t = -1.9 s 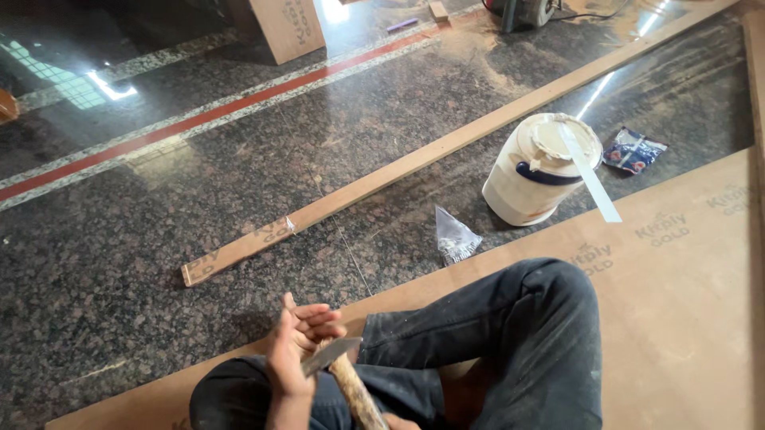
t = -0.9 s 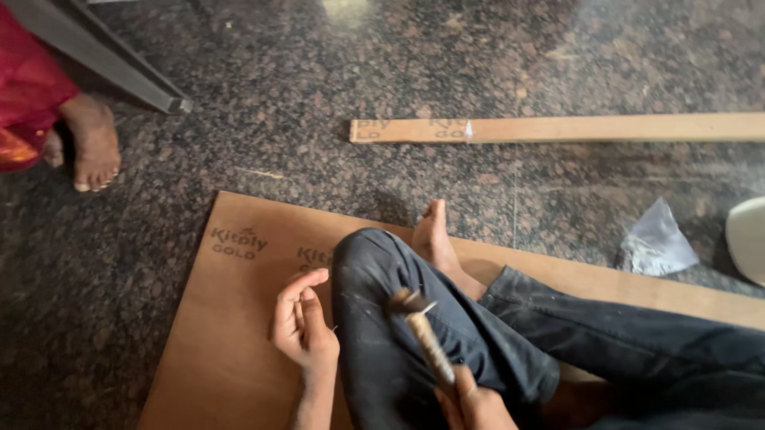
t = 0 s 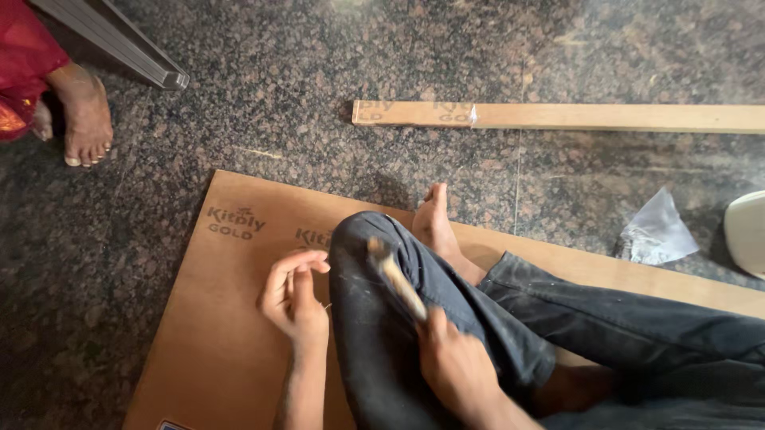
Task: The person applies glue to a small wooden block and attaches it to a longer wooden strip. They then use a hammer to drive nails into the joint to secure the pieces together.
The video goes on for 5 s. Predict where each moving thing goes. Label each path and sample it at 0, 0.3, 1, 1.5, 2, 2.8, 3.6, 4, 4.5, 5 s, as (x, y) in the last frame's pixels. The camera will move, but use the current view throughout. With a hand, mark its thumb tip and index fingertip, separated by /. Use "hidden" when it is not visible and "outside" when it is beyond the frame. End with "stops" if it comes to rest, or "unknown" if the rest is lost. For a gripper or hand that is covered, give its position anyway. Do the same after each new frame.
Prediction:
wooden-handled hammer: (406, 294) (466, 271) (507, 335) (445, 315) (579, 282) outside (747, 228) outside outside outside
small clear plastic bag of nails: (659, 232) (659, 232) (659, 232) (659, 232) (659, 232) (683, 250) (659, 244) (649, 241) (637, 238) (660, 240)
left hand: (303, 263)/(311, 256) (322, 261)/(319, 232) (503, 285)/(505, 265) (325, 238)/(346, 233) (445, 247)/(449, 243) (673, 258)/(662, 254) (666, 259)/(662, 246) (653, 256)/(649, 250) (660, 212)/(659, 215) (753, 246)/(757, 237)
right hand: (424, 333)/(434, 323) (480, 284)/(466, 298) (522, 368)/(498, 375) (485, 365)/(461, 376) (576, 309)/(571, 315) (754, 274)/(760, 263) (697, 256)/(701, 245) (726, 260)/(727, 247) outside outside

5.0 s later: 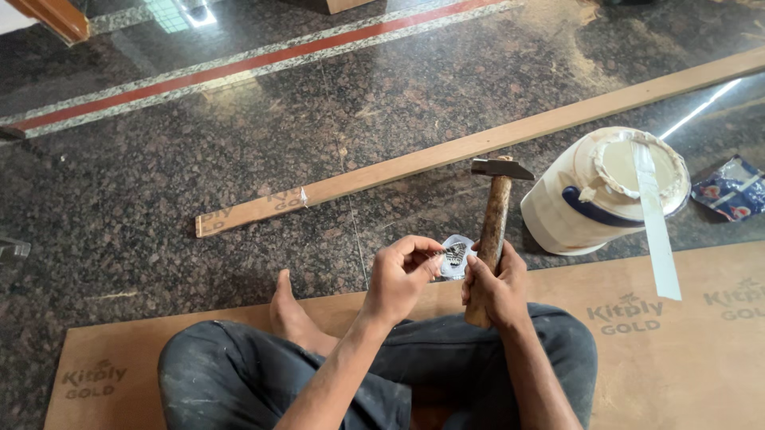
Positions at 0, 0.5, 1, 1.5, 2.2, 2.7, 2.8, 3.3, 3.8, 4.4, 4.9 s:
wooden-handled hammer: (493, 228) (511, 231) (496, 232) (502, 244) (483, 229) (457, 244) (450, 246) (381, 225) (317, 206) (311, 202) (308, 205)
small metal nail: (443, 252) hidden hidden hidden (292, 184) (303, 187) (303, 186) (301, 184) (306, 192) (308, 196) (314, 197)
left hand: (439, 261)/(441, 251) (473, 343)/(476, 335) (509, 380)/(520, 367) (467, 347)/(483, 336) (288, 186)/(291, 183) (299, 187)/(300, 185) (297, 187)/(298, 184) (297, 187)/(295, 177) (299, 193)/(295, 179) (300, 196)/(295, 178) (305, 197)/(298, 176)
right hand: (469, 257)/(475, 248) (492, 255)/(500, 249) (474, 257)/(481, 260) (473, 262)/(478, 260) (465, 259)/(472, 251) (441, 275)/(451, 265) (435, 276)/(445, 266) (372, 260)/(379, 244) (318, 231)/(325, 191) (319, 233)/(315, 194) (318, 234)/(312, 196)

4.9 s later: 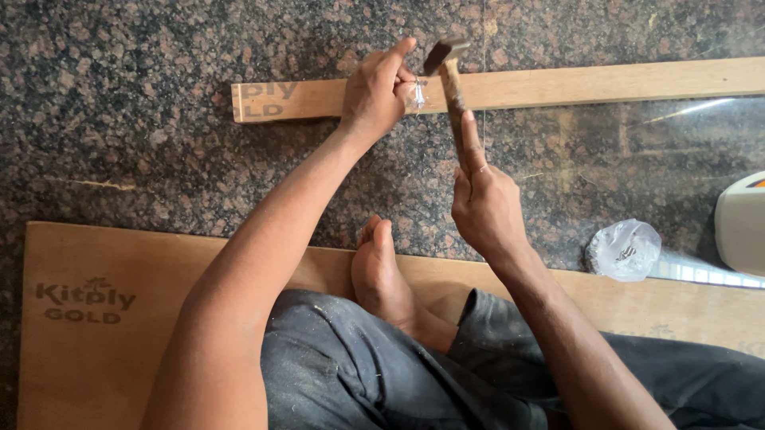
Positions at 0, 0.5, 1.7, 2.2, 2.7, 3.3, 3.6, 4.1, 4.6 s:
wooden-handled hammer: (459, 121) (462, 107) (474, 123) (491, 100) (466, 124) (470, 126) (452, 132) (448, 125) (469, 81)
left hand: (405, 78)/(409, 39) (406, 77)/(410, 37) (408, 76)/(411, 32) (405, 85)/(408, 45) (407, 83)/(408, 40) (401, 86)/(402, 43) (372, 75)/(388, 37) (371, 70)/(389, 42) (371, 77)/(386, 47)
right hand: (459, 173)/(478, 111) (462, 169)/(482, 108) (472, 169)/(494, 107) (475, 165)/(504, 107) (459, 172)/(481, 110) (465, 178)/(491, 118) (447, 180)/(466, 122) (452, 172)/(469, 112) (464, 158)/(490, 96)

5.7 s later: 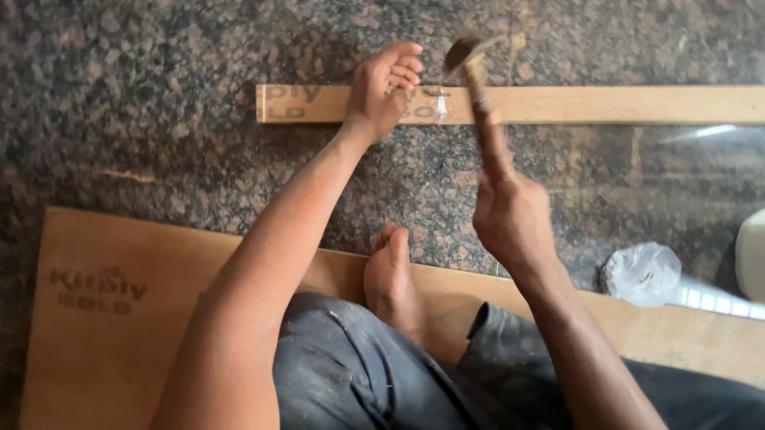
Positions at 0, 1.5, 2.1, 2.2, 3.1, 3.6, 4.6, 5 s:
wooden-handled hammer: (484, 122) (477, 115) (543, 97) (478, 130) (502, 108) (527, 80) (511, 144) (551, 174)
left hand: (404, 69)/(419, 39) (409, 64)/(422, 34) (400, 78)/(417, 45) (398, 72)/(418, 38) (400, 74)/(419, 38) (400, 85)/(413, 46) (400, 69)/(414, 29) (402, 69)/(418, 37)
right hand: (484, 164)/(502, 101) (482, 169)/(499, 94) (513, 168)/(558, 123) (497, 173)/(517, 105) (500, 163)/(521, 90) (505, 169)/(529, 101) (484, 188)/(506, 155) (516, 156)/(509, 172)

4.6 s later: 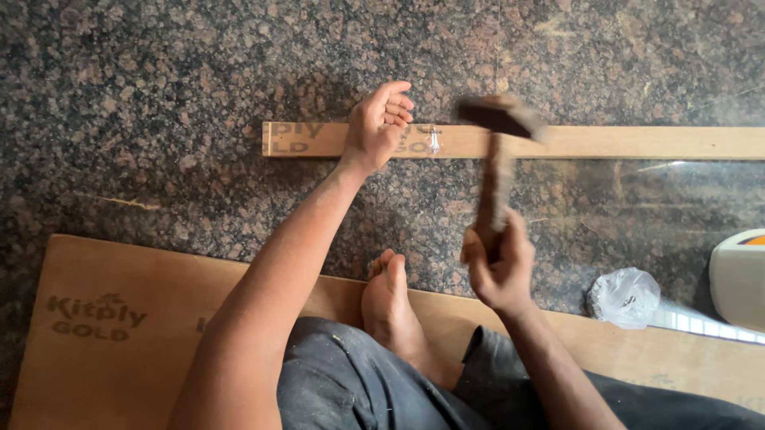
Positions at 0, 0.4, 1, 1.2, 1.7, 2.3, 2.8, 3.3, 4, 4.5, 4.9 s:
wooden-handled hammer: (494, 188) (531, 214) (489, 137) (473, 174) (464, 172) (490, 102) (473, 152) (451, 166) (531, 96) (523, 134) (546, 87)
left hand: (394, 118)/(406, 85) (395, 119)/(410, 92) (392, 122)/(410, 96) (389, 121)/(406, 90) (385, 132)/(387, 125) stops
right hand: (471, 227)/(490, 197) (499, 198)/(493, 212) (479, 191)/(488, 180) (461, 190)/(457, 190) (468, 213)/(481, 147) (478, 181)/(498, 119) (465, 197)/(474, 130) (460, 202)/(459, 133) (516, 183)/(550, 121) (507, 194)/(522, 135) (511, 183)/(538, 120)

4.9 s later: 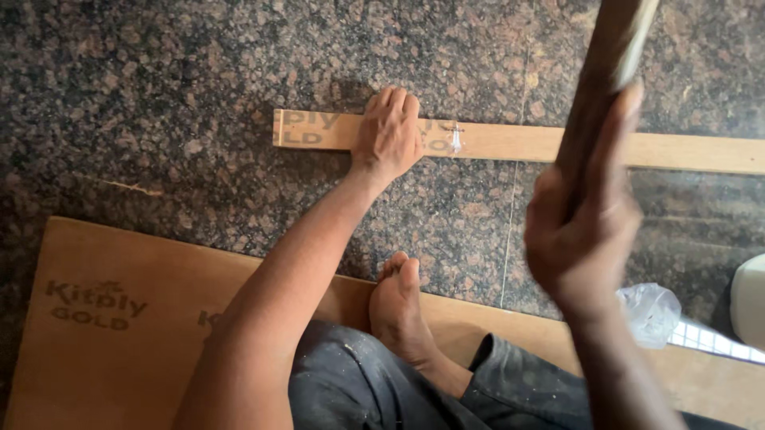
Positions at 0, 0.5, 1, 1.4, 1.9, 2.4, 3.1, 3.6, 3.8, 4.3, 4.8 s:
wooden-handled hammer: (596, 90) (506, 171) (504, 175) (502, 170) (524, 156) (536, 149) (510, 164) (512, 158) (566, 144) (488, 176) (496, 174)
right hand: (543, 190)/(585, 126) (507, 203)/(504, 143) (498, 216)/(516, 151) (499, 212)/(519, 141) (512, 200)/(531, 136) (525, 211)/(552, 149) (504, 208)/(522, 143) (507, 216)/(531, 151) (520, 206)/(566, 148) (497, 212)/(513, 155) (491, 217)/(515, 154)

